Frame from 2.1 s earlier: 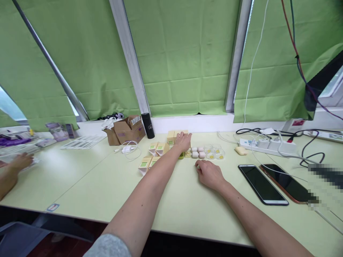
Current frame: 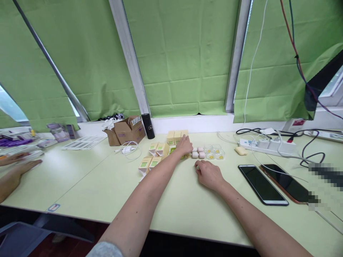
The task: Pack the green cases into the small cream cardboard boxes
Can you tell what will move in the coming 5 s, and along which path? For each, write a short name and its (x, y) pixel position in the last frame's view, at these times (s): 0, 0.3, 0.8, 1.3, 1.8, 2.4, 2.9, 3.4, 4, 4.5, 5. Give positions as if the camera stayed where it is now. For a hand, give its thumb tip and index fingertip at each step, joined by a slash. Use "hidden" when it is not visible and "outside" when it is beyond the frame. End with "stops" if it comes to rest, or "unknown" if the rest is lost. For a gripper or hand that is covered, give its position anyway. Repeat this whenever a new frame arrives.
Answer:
green plastic case: (181, 156) (181, 156) (181, 156) (181, 156) (181, 159) (186, 158) (193, 160) (192, 159) (191, 159) (191, 157) (189, 157)
left hand: (191, 144)/(190, 137) (184, 138)/(187, 135) (175, 154)/(177, 153) (176, 161)/(178, 160) (177, 162)/(179, 163) (182, 162)/(184, 165) (189, 165)/(190, 163) (188, 165)/(189, 155) (187, 164)/(189, 155) (187, 161)/(187, 154) (185, 158)/(186, 155)
right hand: (200, 171)/(197, 168) (200, 171)/(197, 169) (199, 171)/(197, 169) (198, 171)/(196, 169) (196, 170)/(195, 165) (196, 168)/(194, 156) (197, 165)/(193, 155) (194, 165)/(193, 153) stops

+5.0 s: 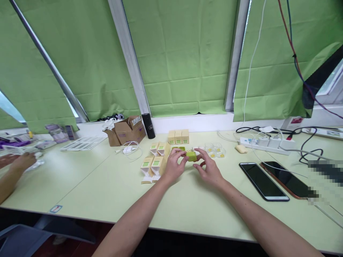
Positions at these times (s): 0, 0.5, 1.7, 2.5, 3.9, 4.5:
green plastic case: (191, 156) (191, 158) (193, 159) (181, 151) (188, 154) (190, 156)
small yellow pin: hidden hidden hidden (189, 155) (197, 155) (201, 155)
left hand: (188, 156)/(188, 154) (187, 156)/(188, 162) (188, 163)/(196, 154) (182, 157)/(180, 146) (189, 160)/(186, 150) (191, 161)/(188, 151)
right hand: (195, 165)/(194, 150) (195, 164)/(192, 153) (194, 162)/(191, 154) (197, 167)/(191, 162) (199, 154)/(198, 153) (203, 151)/(203, 157)

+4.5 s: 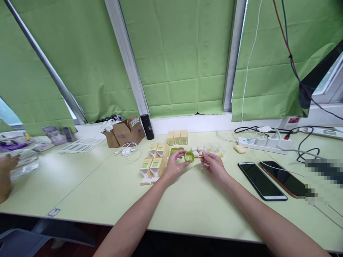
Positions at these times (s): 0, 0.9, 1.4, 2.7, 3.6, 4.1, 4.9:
green plastic case: (189, 157) (190, 158) (192, 160) (193, 163) (190, 159) (193, 157) (193, 159)
small yellow pin: (200, 156) (197, 156) (196, 159) hidden hidden hidden (189, 159)
left hand: (190, 162)/(187, 152) (190, 163)/(188, 153) (191, 166)/(191, 155) (193, 168)/(194, 157) (189, 164)/(190, 154) (188, 159)/(189, 154) (193, 158)/(191, 160)
right hand: (201, 151)/(202, 157) (197, 157)/(199, 154) (198, 159)/(195, 158) (197, 162)/(195, 164) (197, 164)/(192, 154) stops

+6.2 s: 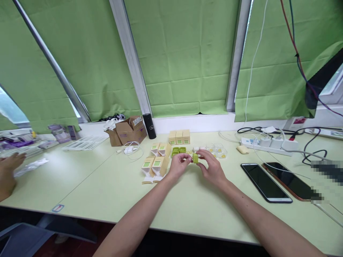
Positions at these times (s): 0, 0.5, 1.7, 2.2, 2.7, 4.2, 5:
left hand: (194, 158)/(192, 159) (194, 158)/(191, 159) (194, 158)/(191, 159) (192, 157)/(190, 159) (183, 153)/(181, 152) (193, 163)/(193, 152) (192, 162)/(193, 153)

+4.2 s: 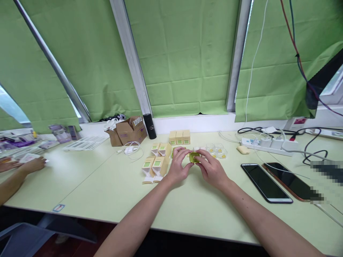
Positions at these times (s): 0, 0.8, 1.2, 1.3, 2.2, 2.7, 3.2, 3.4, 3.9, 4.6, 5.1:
green plastic case: (194, 157) (194, 158) (194, 157) (194, 157) (195, 156) (196, 155) (196, 158) (195, 159) (190, 154) (186, 153) (185, 153)
small yellow pin: hidden hidden hidden hidden hidden (195, 161) (190, 158) (189, 156) (185, 154) hidden hidden
white rounded insert: hidden hidden hidden hidden hidden hidden hidden hidden (204, 155) (204, 154) (201, 148)
left hand: (193, 163)/(194, 153) (193, 163)/(193, 153) (193, 163)/(194, 152) (193, 163)/(194, 152) (194, 162)/(193, 151) (190, 158)/(192, 152) (192, 163)/(197, 152) (193, 163)/(196, 153) (192, 159)/(188, 150) (189, 160)/(184, 149) (188, 159)/(183, 149)
right hand: (200, 162)/(193, 157) (201, 163)/(192, 159) (200, 163)/(192, 159) (200, 163)/(192, 159) (199, 163)/(194, 153) (199, 159)/(196, 154) (197, 158)/(195, 157) (198, 158)/(196, 157) (208, 155)/(207, 153) (207, 155)/(204, 153) (203, 147)/(201, 149)

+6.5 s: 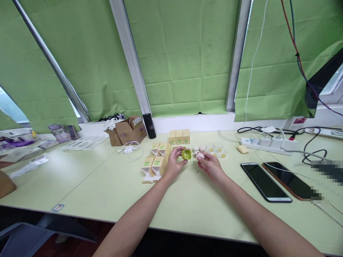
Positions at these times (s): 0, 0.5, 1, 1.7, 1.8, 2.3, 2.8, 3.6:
green plastic case: (186, 154) (187, 154) (190, 156) (192, 158) (192, 158) (192, 158) (193, 154) (191, 152)
left hand: (188, 161)/(184, 150) (188, 161)/(185, 150) (189, 163)/(190, 152) (192, 164)/(192, 153) (192, 163)/(192, 153) (193, 164)/(193, 153) (195, 161)/(194, 148) (191, 157)/(190, 146)

